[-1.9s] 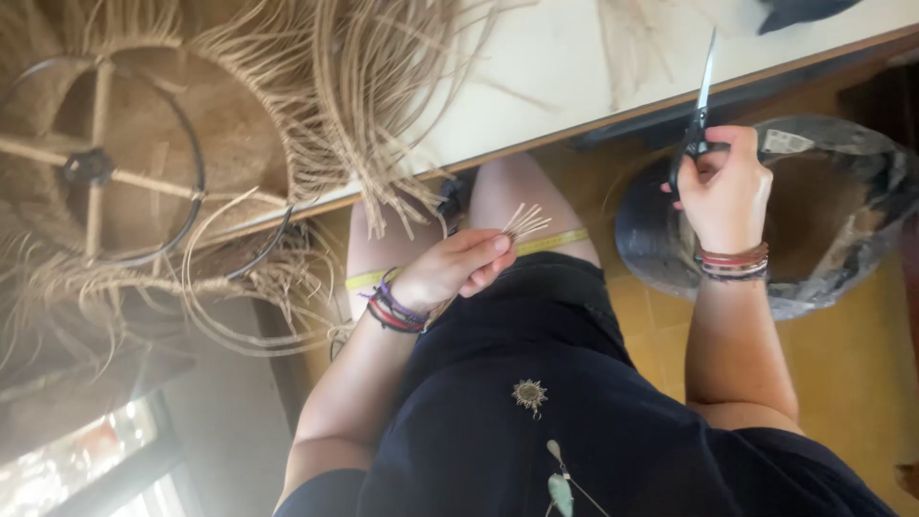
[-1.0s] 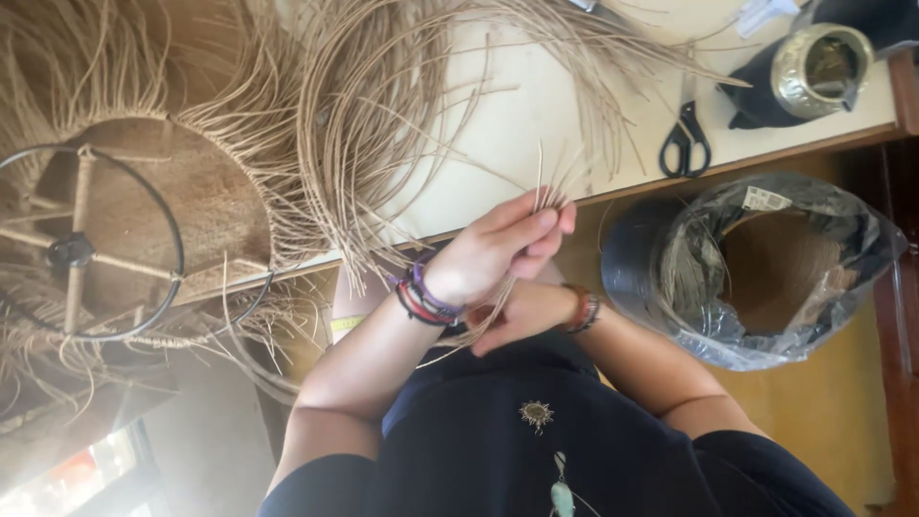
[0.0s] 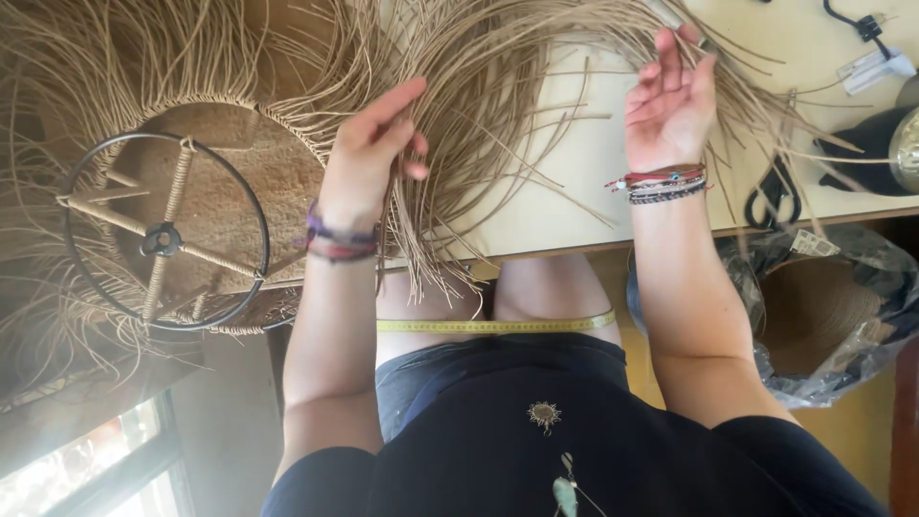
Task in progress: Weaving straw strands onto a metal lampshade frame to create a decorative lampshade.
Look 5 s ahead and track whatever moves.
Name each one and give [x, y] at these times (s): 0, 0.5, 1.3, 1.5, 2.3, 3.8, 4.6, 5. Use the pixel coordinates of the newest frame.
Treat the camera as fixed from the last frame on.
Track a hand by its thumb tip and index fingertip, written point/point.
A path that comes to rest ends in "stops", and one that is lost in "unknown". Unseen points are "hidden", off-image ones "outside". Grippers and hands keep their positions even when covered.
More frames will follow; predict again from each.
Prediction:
yellow measuring tape: [495, 326] [495, 326] [610, 379] [721, 364] [879, 340] hidden [731, 295] [731, 295]
single straw strand: hidden hidden hidden hidden hidden hidden [464, 290] [459, 225]
left hand: [411, 126]/[416, 83] [498, 222]/[513, 192] [639, 410]/[662, 345] [675, 381]/[666, 373] [773, 369]/[817, 357] [405, 373]/[420, 362] [419, 316]/[438, 286] [429, 184]/[444, 174]
right hand: [715, 52]/[682, 31] [514, 307]/[501, 288] [655, 370]/[655, 372] outside outside [415, 175]/[415, 178] [440, 269]/[443, 274] [486, 197]/[469, 216]

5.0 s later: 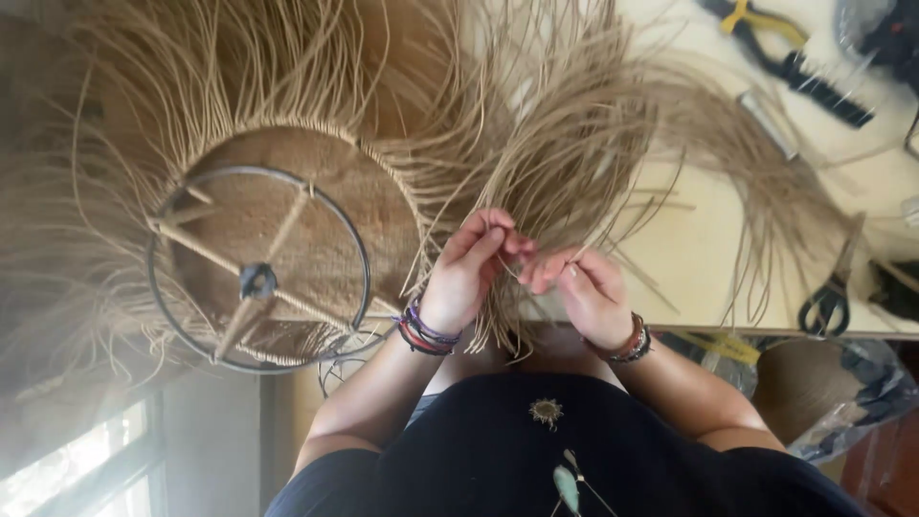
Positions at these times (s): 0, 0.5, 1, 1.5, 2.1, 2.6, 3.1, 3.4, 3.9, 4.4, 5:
single straw strand: [524, 280] [542, 359] outside outside [415, 451] [410, 435] [383, 514] [321, 366] [397, 437] [384, 392] [361, 429]
left hand: [496, 229]/[512, 222] [454, 204]/[475, 211] [402, 413]/[443, 407] outside [292, 441]/[322, 448] [283, 461]/[317, 455] [375, 387]/[369, 368] [351, 360]/[330, 327] [393, 474]/[415, 443] [381, 348]/[368, 349] [359, 516]/[367, 491]
right hand: [566, 263]/[541, 276] [616, 314]/[597, 316] [557, 439]/[539, 435] [477, 507]/[462, 502] [515, 460]/[518, 466] [520, 431]/[525, 437] [399, 441]/[382, 449] [352, 350]/[351, 352] [409, 386]/[393, 387] [379, 393]/[375, 388] [385, 391]/[374, 393]

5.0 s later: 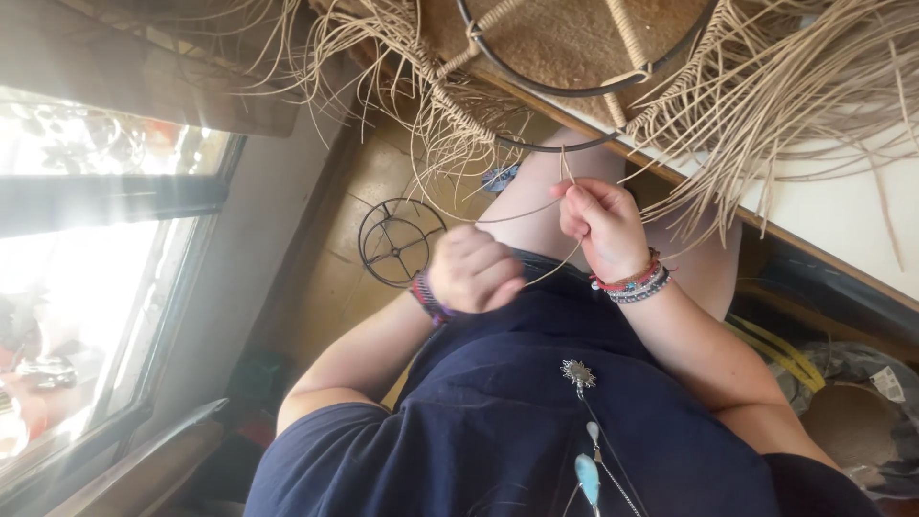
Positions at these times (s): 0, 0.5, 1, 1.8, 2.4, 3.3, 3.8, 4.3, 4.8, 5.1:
single straw strand: [546, 208] [539, 177] [540, 146] [512, 188] [490, 167] [495, 143] hidden hidden hidden hidden
single straw strand: hidden hidden hidden hidden hidden hidden [753, 166] [644, 267] [619, 290] [629, 221]
left hand: [522, 288]/[519, 277] [486, 99]/[489, 146] [437, 42]/[453, 88] [474, 185]/[475, 225] [472, 167]/[449, 197] [504, 202]/[492, 206] [691, 141]/[727, 128] [595, 135]/[607, 157] [484, 77]/[527, 101] [612, 172]/[648, 166]
right hand: [571, 189]/[552, 189] [546, 176]/[548, 194] [556, 184]/[569, 204] [518, 213]/[515, 210] [488, 145]/[534, 142] unknown

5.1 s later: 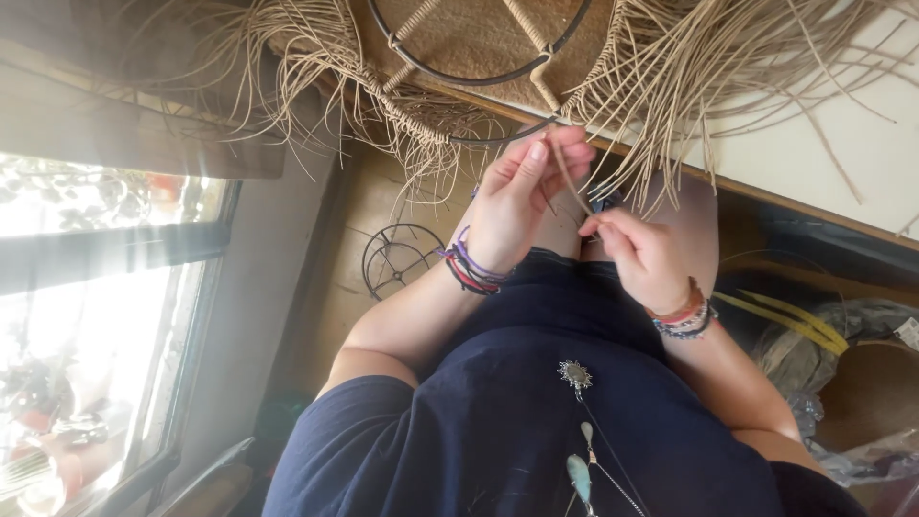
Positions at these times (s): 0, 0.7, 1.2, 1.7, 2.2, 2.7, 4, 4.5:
single straw strand: [572, 187] [547, 194] [535, 192] [561, 264] [535, 224] [525, 161] [487, 163] [491, 141]
left hand: [542, 142]/[574, 132] [391, 83]/[404, 70] [371, 91]/[375, 78] [478, 205]/[492, 171] [481, 159]/[490, 159] [539, 169]/[545, 154] [447, 133]/[470, 166] [401, 63]/[417, 105]
right hand: [600, 222]/[580, 230] [660, 220]/[637, 232] [621, 248]/[625, 264] [622, 206]/[598, 207] [527, 150]/[543, 97] [537, 189]/[541, 181] [504, 168]/[503, 171] [517, 177]/[533, 192]

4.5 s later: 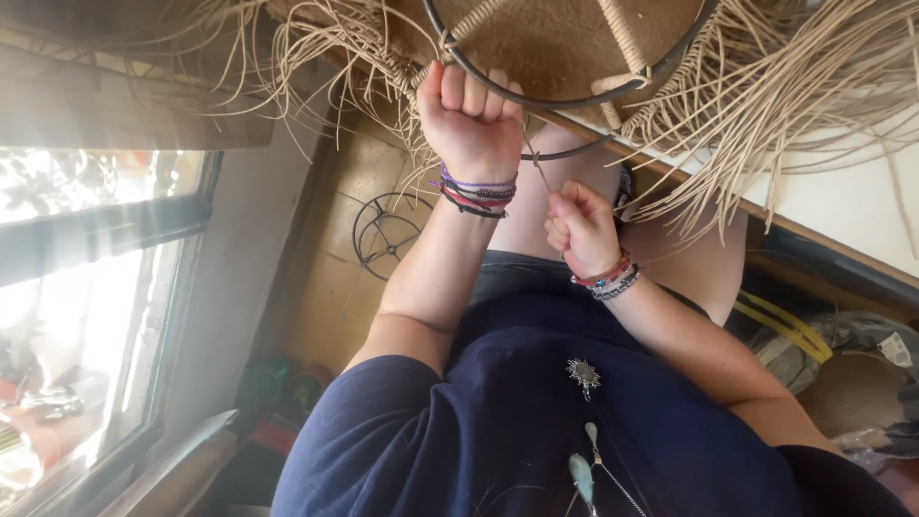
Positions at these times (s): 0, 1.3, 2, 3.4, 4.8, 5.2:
single straw strand: [536, 161] [486, 202] [491, 160] hidden hidden hidden
single straw strand: hidden hidden hidden [665, 283] [707, 263] [652, 337]
left hand: [441, 64]/[454, 116] [468, 172]/[449, 191] [526, 218]/[528, 216] [627, 178]/[657, 159] [708, 269]/[693, 270] [676, 233]/[695, 259]
right hand: [554, 196]/[570, 215] [491, 157]/[526, 150] [765, 68]/[755, 63] [751, 268]/[722, 268] [742, 287]/[721, 279] [742, 283]/[719, 273]

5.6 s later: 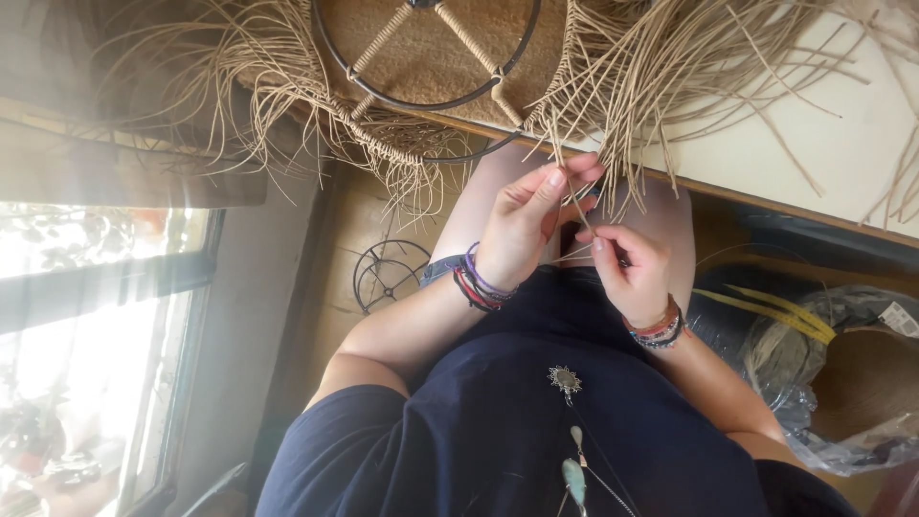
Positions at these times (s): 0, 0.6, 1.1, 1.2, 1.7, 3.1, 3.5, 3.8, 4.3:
single straw strand: [577, 205] [551, 278] [519, 190] [520, 192] [541, 274] [493, 165] [477, 199] [463, 206] [450, 183]
left hand: [564, 171]/[587, 159] [446, 117]/[472, 118] [399, 114]/[419, 112] [396, 115]/[416, 114] [456, 161]/[437, 139] [483, 140]/[468, 119] [440, 198]/[433, 152] [447, 259]/[441, 241] [389, 141]/[410, 177]
right hand: [598, 235]/[588, 235] [624, 226]/[605, 232] [622, 258]/[621, 277] [621, 254]/[623, 269] [555, 193]/[558, 200] [503, 167]/[499, 162] [492, 188]/[489, 197] [485, 188]/[476, 197] [464, 185]/[465, 192]

